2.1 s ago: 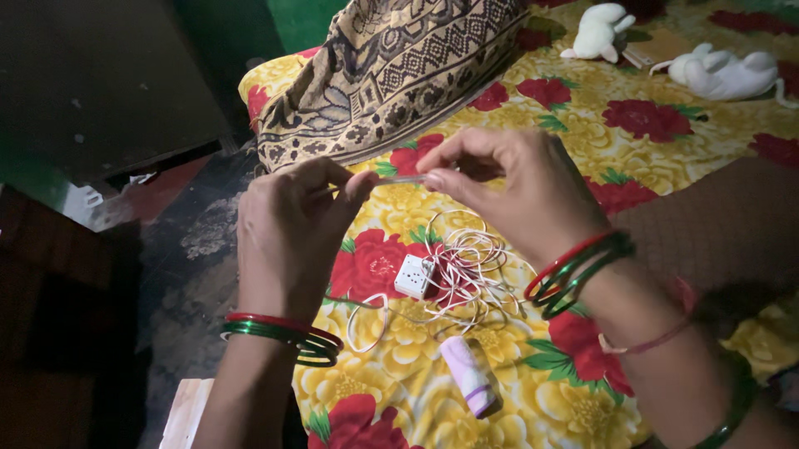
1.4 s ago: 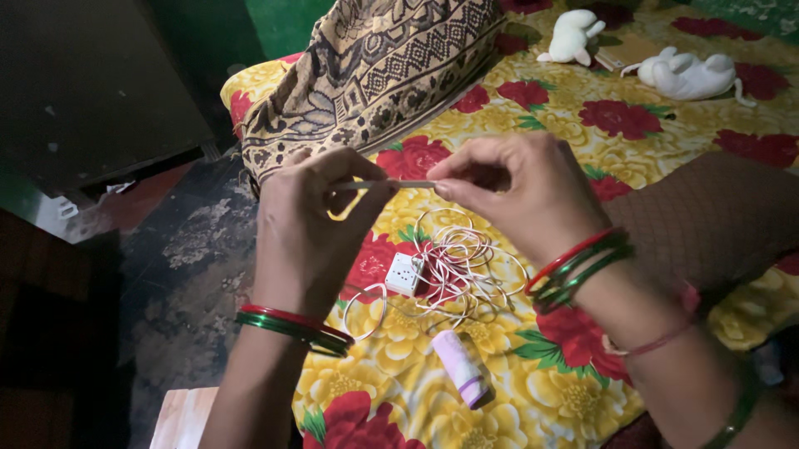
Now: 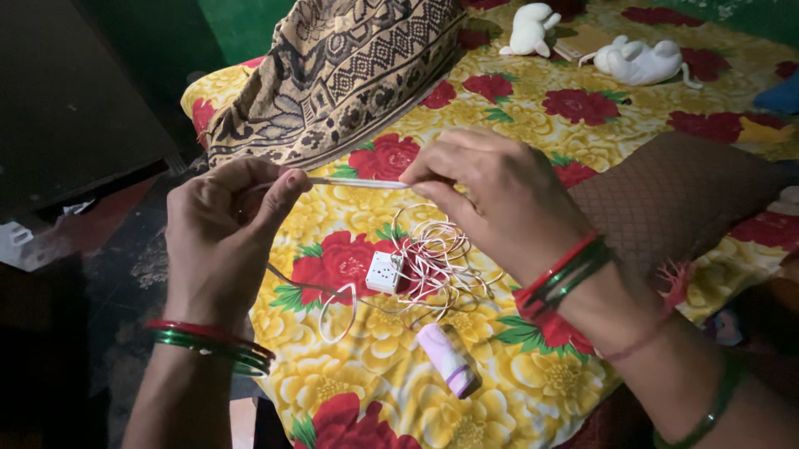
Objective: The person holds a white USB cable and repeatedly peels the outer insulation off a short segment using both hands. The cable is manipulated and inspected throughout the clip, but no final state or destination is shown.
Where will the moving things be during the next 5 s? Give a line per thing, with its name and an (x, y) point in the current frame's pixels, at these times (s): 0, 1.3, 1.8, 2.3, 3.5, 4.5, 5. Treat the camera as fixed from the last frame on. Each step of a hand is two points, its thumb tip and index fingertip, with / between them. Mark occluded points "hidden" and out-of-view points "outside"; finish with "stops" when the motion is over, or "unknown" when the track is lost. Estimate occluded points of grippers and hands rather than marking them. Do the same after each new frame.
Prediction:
white flat USB cable: (350, 182) (321, 191) (326, 206) (339, 140) (431, 149) (441, 111) (445, 106)
left hand: (300, 180)/(297, 177) (256, 194)/(269, 221) (263, 196)/(268, 210) (316, 150)/(300, 149) (414, 144)/(406, 153) (425, 110)/(416, 133) (420, 113)/(410, 137)
right hand: (414, 189)/(416, 180) (400, 173)/(402, 195) (390, 184)/(418, 199) (373, 132)/(387, 144) (466, 144)/(464, 156) (464, 104)/(472, 100) (477, 85)/(492, 104)

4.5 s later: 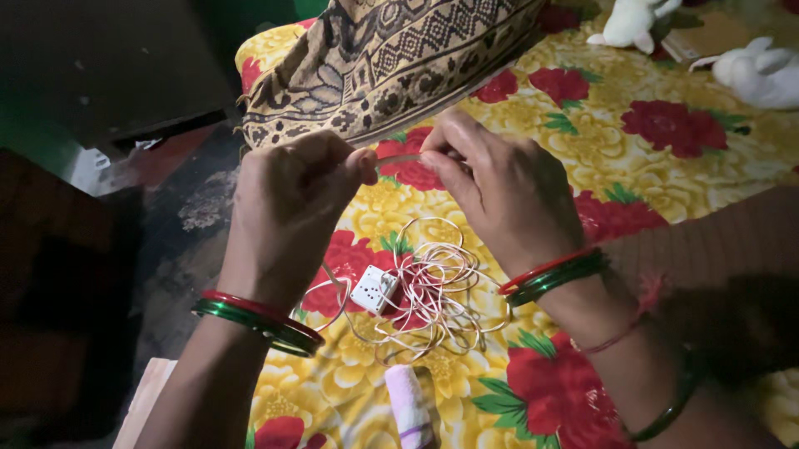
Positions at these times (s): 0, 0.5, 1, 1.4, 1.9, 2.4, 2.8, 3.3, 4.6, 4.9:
white flat USB cable: (395, 158) (405, 151) (390, 150) (416, 148) (406, 150) (398, 153) (369, 168) (342, 225) (325, 237) (317, 216)
left hand: (368, 157)/(359, 179) (377, 152)/(366, 175) (347, 135)/(352, 150) (369, 142)/(361, 156) (377, 147)/(370, 161) (367, 144)/(366, 153) (322, 133)/(317, 170) (273, 187)/(275, 220) (301, 213)/(287, 245) (278, 230)/(294, 259)
right hand: (426, 155)/(441, 150) (442, 137)/(461, 162) (440, 144)/(448, 164) (471, 137)/(467, 131) (444, 136)/(475, 157) (424, 129)/(452, 161) (428, 174)/(433, 178) (414, 210)/(392, 204) (343, 240)/(380, 269) (354, 200)/(369, 238)

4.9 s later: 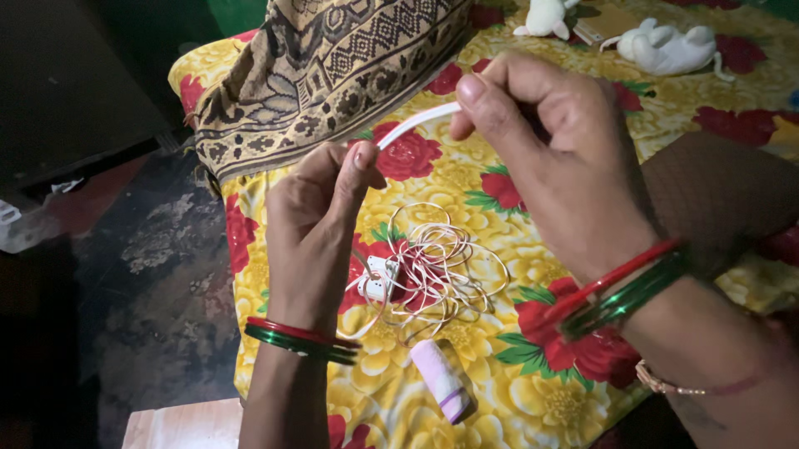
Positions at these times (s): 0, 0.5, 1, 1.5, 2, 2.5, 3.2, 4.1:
white flat USB cable: (409, 122) (394, 166) (392, 166) (426, 141) (442, 145) (460, 131) (461, 143) (440, 145)
left hand: (365, 150)/(375, 182) (350, 143)/(343, 175) (354, 147)/(352, 168) (364, 132)/(358, 178) (398, 123)/(385, 167) (417, 124)/(407, 180) (412, 120)/(401, 158) (380, 127)/(371, 158)
right hand: (461, 85)/(464, 127) (439, 139)/(472, 168) (426, 142)/(478, 162) (498, 104)/(527, 144) (500, 132)/(512, 156) (511, 117)/(517, 148) (517, 127)/(544, 160) (514, 136)/(541, 165)

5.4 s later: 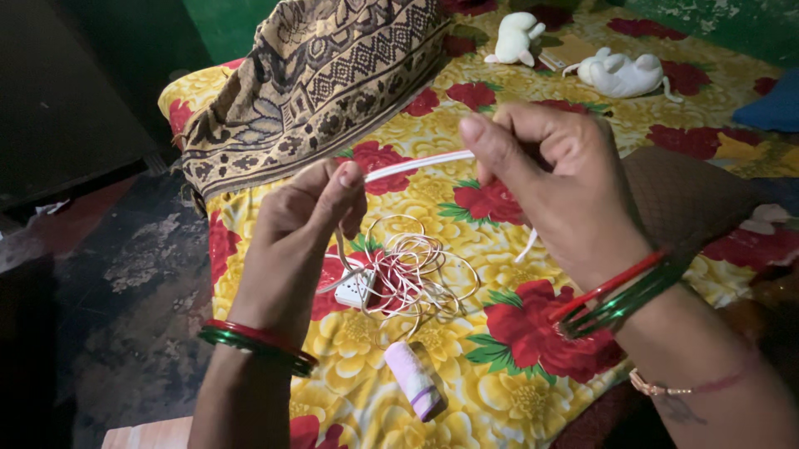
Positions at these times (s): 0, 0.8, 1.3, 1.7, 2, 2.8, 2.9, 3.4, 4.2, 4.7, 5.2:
white flat USB cable: (409, 165) (418, 168) (407, 170) (407, 180) (405, 163) (399, 189) (401, 184) (407, 158) (417, 181) (410, 176) (390, 169)
left hand: (352, 167)/(361, 207) (369, 173)/(367, 202) (346, 175)/(362, 203) (357, 172)/(359, 188) (358, 164)/(353, 179) (343, 180)/(341, 196) (345, 181)/(340, 199) (372, 153)/(372, 178) (373, 170)/(371, 193) (357, 156)/(353, 186) (366, 163)/(359, 190)
right hand: (467, 124)/(483, 177) (466, 140)/(468, 187) (466, 158)/(478, 192) (458, 175)/(492, 192) (459, 161)/(479, 190) (456, 176)/(470, 208) (460, 161)/(482, 200) (428, 140)/(447, 185) (467, 182)/(491, 195) (466, 181)/(475, 204) (417, 174)/(433, 187)

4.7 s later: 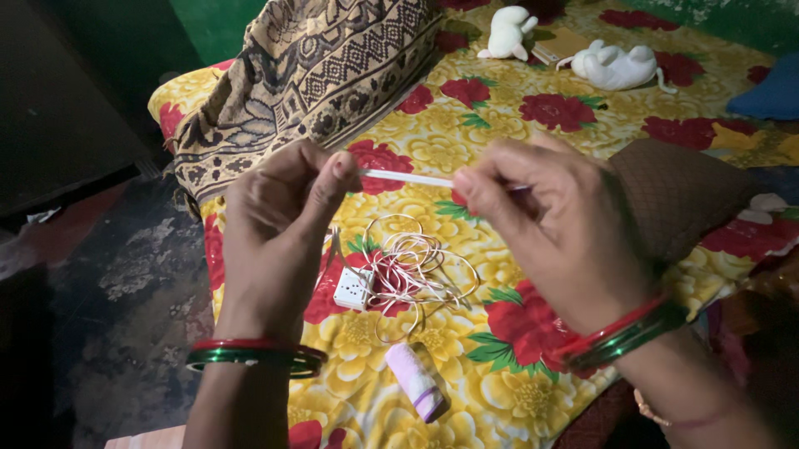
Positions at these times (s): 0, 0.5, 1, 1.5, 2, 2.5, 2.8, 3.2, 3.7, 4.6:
white flat USB cable: (404, 177) (384, 171) (391, 172) (383, 195) (406, 168) (397, 183) (401, 179) (416, 175) (456, 132) (465, 136)
left hand: (350, 159)/(347, 189) (360, 166)/(353, 192) (337, 175)/(347, 211) (335, 169)/(334, 198) (356, 164)/(347, 198) (340, 164)/(334, 202) (347, 166)/(341, 202) (385, 164)/(377, 196) (410, 151)/(416, 192) (446, 118)/(436, 148)
right hand: (461, 181)/(471, 203) (411, 175)/(428, 187) (436, 162)/(446, 183) (428, 208)/(449, 227) (450, 160)/(467, 184) (447, 166)/(473, 187) (443, 151)/(485, 181) (447, 154)/(479, 176) (493, 83)/(523, 122) (494, 109)/(500, 137)

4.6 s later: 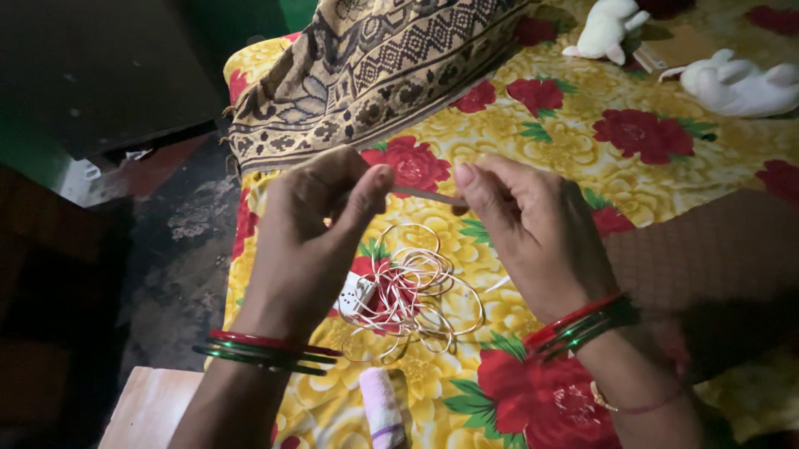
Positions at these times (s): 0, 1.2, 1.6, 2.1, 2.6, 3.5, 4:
white flat USB cable: (422, 195) (453, 164) (455, 170) (433, 173) (413, 161) (393, 176) (382, 187)
left hand: (393, 174)/(383, 203) (417, 144)/(397, 190) (431, 149)/(409, 195) (390, 153)/(367, 199) (384, 163)/(378, 197) (360, 202)/(364, 207) (350, 180)/(346, 176)
right hand: (462, 171)/(477, 198) (488, 142)/(510, 169) (476, 148)/(503, 170) (477, 151)/(497, 157) (441, 161)/(460, 170) (437, 144)/(449, 160) (419, 169)/(437, 171)

